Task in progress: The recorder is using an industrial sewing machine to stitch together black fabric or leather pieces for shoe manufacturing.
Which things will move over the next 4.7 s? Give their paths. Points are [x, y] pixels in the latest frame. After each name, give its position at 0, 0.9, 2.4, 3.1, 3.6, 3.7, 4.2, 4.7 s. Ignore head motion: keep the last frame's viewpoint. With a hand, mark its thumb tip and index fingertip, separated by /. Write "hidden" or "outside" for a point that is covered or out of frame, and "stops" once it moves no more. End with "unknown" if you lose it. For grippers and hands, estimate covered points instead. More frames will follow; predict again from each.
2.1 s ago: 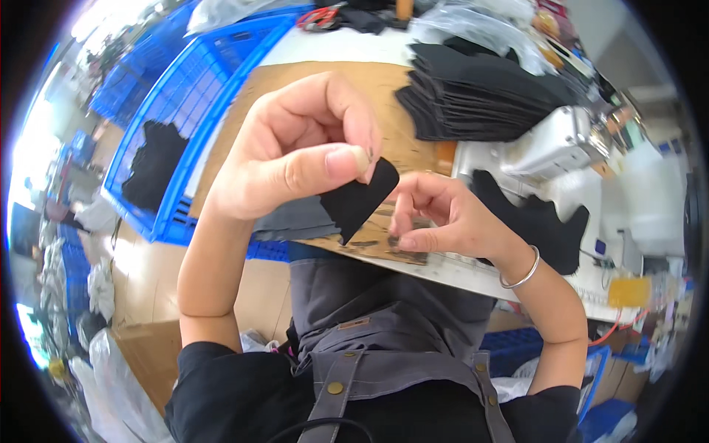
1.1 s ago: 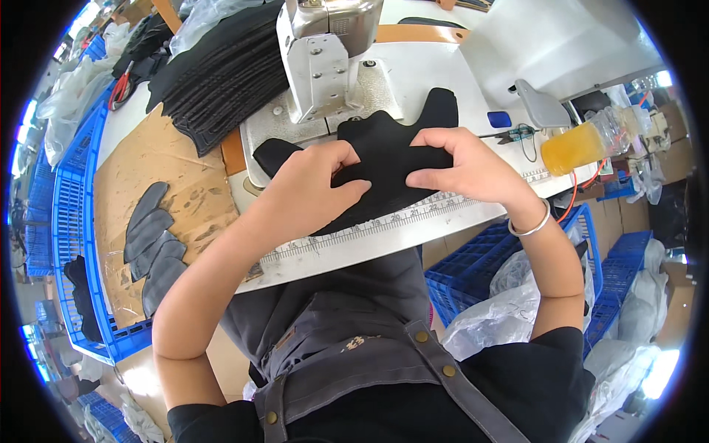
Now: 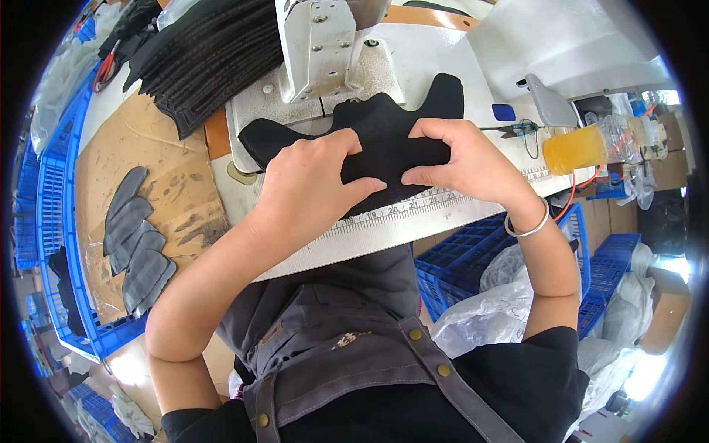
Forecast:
small curved black piece: [379, 179] [374, 188] [407, 162] [409, 169] [408, 166] [403, 182] [387, 180] [93, 219]
large black pronged fabric panel: [377, 137] [377, 137] [377, 137] [377, 137] [377, 137] [377, 137] [360, 146] [91, 185]
left hand: [373, 186]/[342, 160] [352, 190]/[315, 182] [387, 240]/[393, 161] [390, 237]/[406, 173] [392, 235]/[407, 174] [396, 233]/[393, 164] [364, 222]/[337, 166] unknown
right hand: [408, 179]/[413, 150] [406, 184]/[417, 145] [399, 183]/[419, 146] [432, 155]/[455, 157] [443, 156]/[455, 135] [405, 189]/[396, 128] [452, 156]/[424, 127] [440, 184]/[432, 149]

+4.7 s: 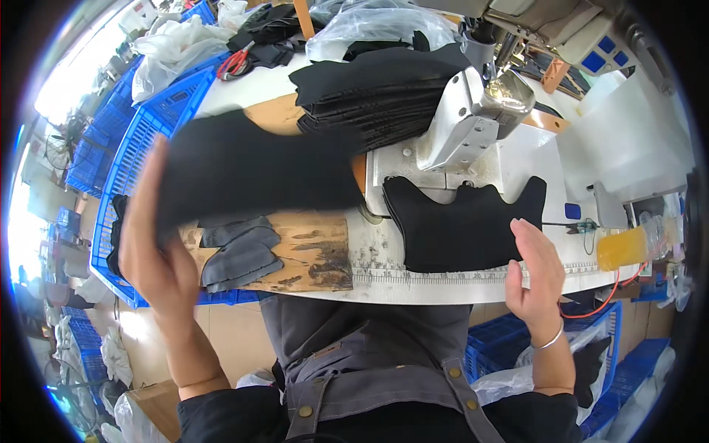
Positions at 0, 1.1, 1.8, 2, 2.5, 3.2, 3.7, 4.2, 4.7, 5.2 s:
large black pronged fabric panel: [249, 168] [359, 71] stops
small curved black piece: hidden [245, 184] [262, 194] [261, 196] [257, 202] [395, 184] [320, 211] [368, 212] [551, 220] [474, 243]
small curved black piece: hidden [211, 222] [211, 222] [211, 222] [211, 222] [211, 222] [211, 222] [287, 214] [293, 222] [233, 192]
left hand: [165, 202]/[157, 147] [202, 212]/[195, 204] [245, 237]/[231, 230] [248, 242]/[231, 217] [214, 219]/[211, 218] [200, 206]/[206, 196] [259, 240]/[244, 220] [264, 220]/[260, 235] [267, 218]/[280, 197] [449, 249]/[431, 251]
right hand: [514, 261]/[516, 234] [425, 280]/[402, 267] [235, 233]/[242, 232] [232, 228]/[236, 232] [245, 227]/[251, 235] [429, 191]/[409, 198] [294, 239]/[321, 229] [357, 210]/[381, 217] [562, 232]/[570, 230] [508, 253]/[535, 260]

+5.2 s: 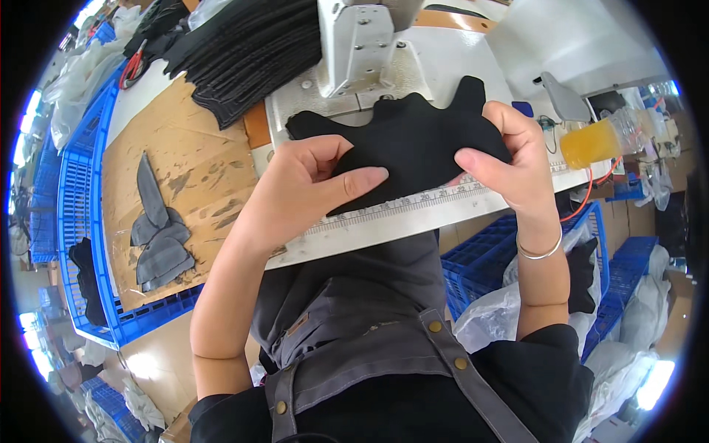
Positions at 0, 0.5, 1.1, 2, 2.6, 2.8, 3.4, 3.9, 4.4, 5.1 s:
small curved black piece: [415, 161] [425, 163] [424, 164] [412, 172] [409, 169] [412, 170] [442, 154] [442, 155] [439, 162] [429, 162]
left hand: [380, 173]/[362, 181] [404, 167]/[359, 170] [401, 170]/[360, 169] [385, 171]/[357, 170] [384, 174]/[357, 172] [378, 175]/[361, 149] [430, 222]/[435, 167] [426, 223]/[434, 168] [423, 227]/[431, 170] [413, 200]/[404, 129]
right hand: [454, 159]/[492, 162] [455, 160]/[485, 157] [454, 160]/[483, 158] [443, 174]/[478, 157] [444, 173]/[478, 154] [444, 172]/[476, 155] [465, 147]/[487, 149] [462, 153]/[483, 152] [464, 153]/[478, 117] [486, 143]/[474, 112]

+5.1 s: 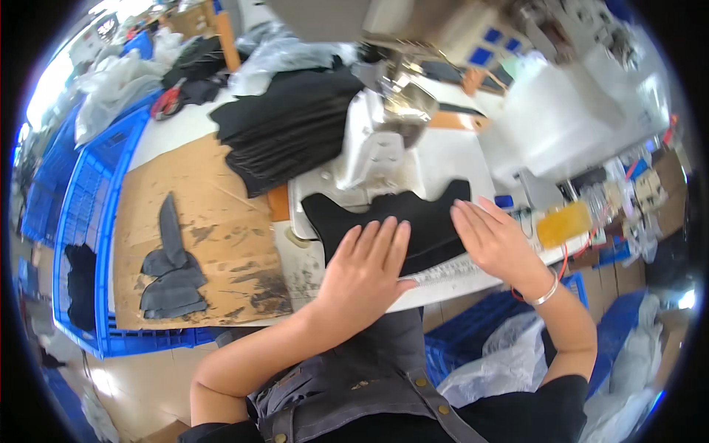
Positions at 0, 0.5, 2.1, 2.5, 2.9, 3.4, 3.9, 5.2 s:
small curved black piece: [421, 250] [154, 121] hidden hidden hidden hidden hidden hidden
large black pronged fabric panel: [404, 221] [161, 112] [283, 103] stops
small curved black piece: [171, 230] [171, 230] [170, 234] [161, 235] [189, 237] [225, 265] [350, 279] [402, 255]
left hand: [404, 281]/[404, 224] [120, 180]/[126, 129] [163, 213]/[158, 210] [134, 224]/[137, 224] [192, 246]/[195, 235] [195, 258]/[244, 241] [357, 281]/[357, 293] [406, 267]/[376, 248]
right hand: [469, 235]/[462, 209] [426, 269]/[422, 240] [424, 264]/[419, 252] [395, 277]/[390, 259] [202, 249]/[187, 211] [247, 336]/[237, 316] [381, 275]/[379, 260] [428, 260]/[462, 241]

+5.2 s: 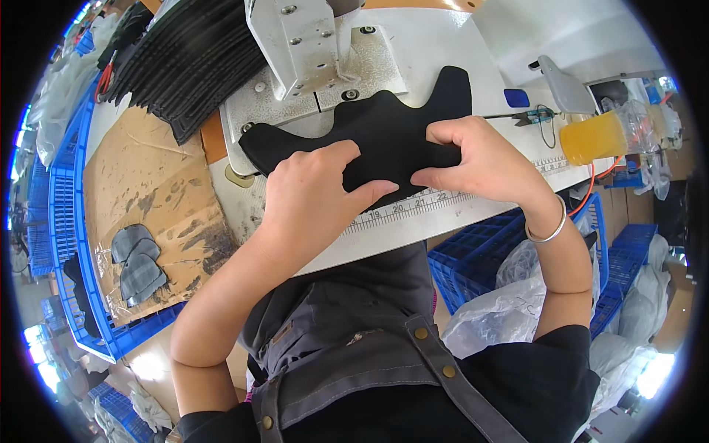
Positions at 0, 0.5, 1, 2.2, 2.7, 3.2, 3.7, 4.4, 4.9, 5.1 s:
small curved black piece: [382, 175] [382, 174] [376, 188] [396, 179] [412, 175] [413, 167] [379, 183] hidden hidden hidden
large black pronged fabric panel: [374, 133] [374, 133] [374, 133] [374, 133] [374, 133] [374, 133] [376, 147] hidden outside [174, 22]
left hand: [387, 192]/[345, 170] [385, 190]/[347, 169] [355, 196]/[312, 192] [407, 245]/[387, 157] [405, 246]/[408, 172] [403, 244]/[404, 169] [345, 243]/[318, 179] unknown
right hand: [418, 180]/[463, 151] [416, 183]/[458, 153] [417, 185]/[457, 158] [421, 173]/[460, 153] [439, 151]/[462, 154] [445, 157]/[463, 145] [450, 174]/[436, 130] [397, 213]/[368, 184] [405, 200]/[375, 172] [418, 210]/[388, 196]

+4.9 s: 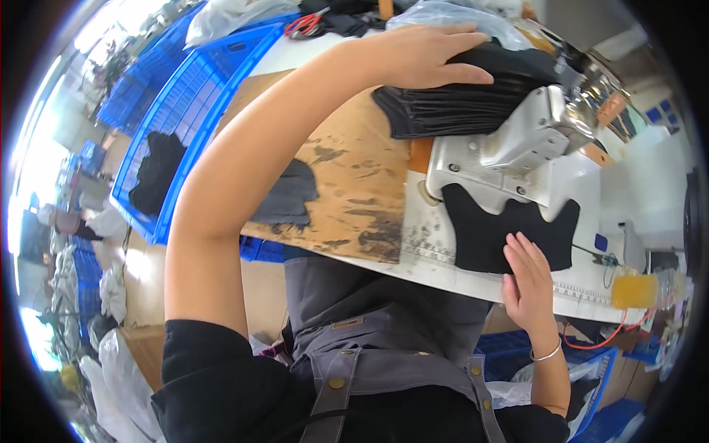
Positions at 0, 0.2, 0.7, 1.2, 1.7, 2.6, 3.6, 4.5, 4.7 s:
large black pronged fabric panel: [487, 58] [454, 58] stops
small curved black piece: [290, 186] [290, 186] [295, 199] [294, 200] [295, 197] [152, 176] [471, 243] [511, 253] [510, 251]
left hand: [484, 73]/[483, 36] [366, 91]/[353, 73] [299, 213]/[308, 193] [299, 214]/[301, 202] [300, 204]/[307, 192] [125, 167]/[135, 160] [451, 230]/[467, 191] [503, 268]/[480, 247] [503, 267]/[478, 248]
right hand: [510, 277]/[507, 248] [516, 287]/[512, 267] [347, 245]/[339, 234] [332, 239]/[326, 227] [333, 237]/[329, 229] [329, 230]/[328, 217] [487, 265]/[485, 249] [526, 269]/[539, 248] [526, 271]/[538, 251]

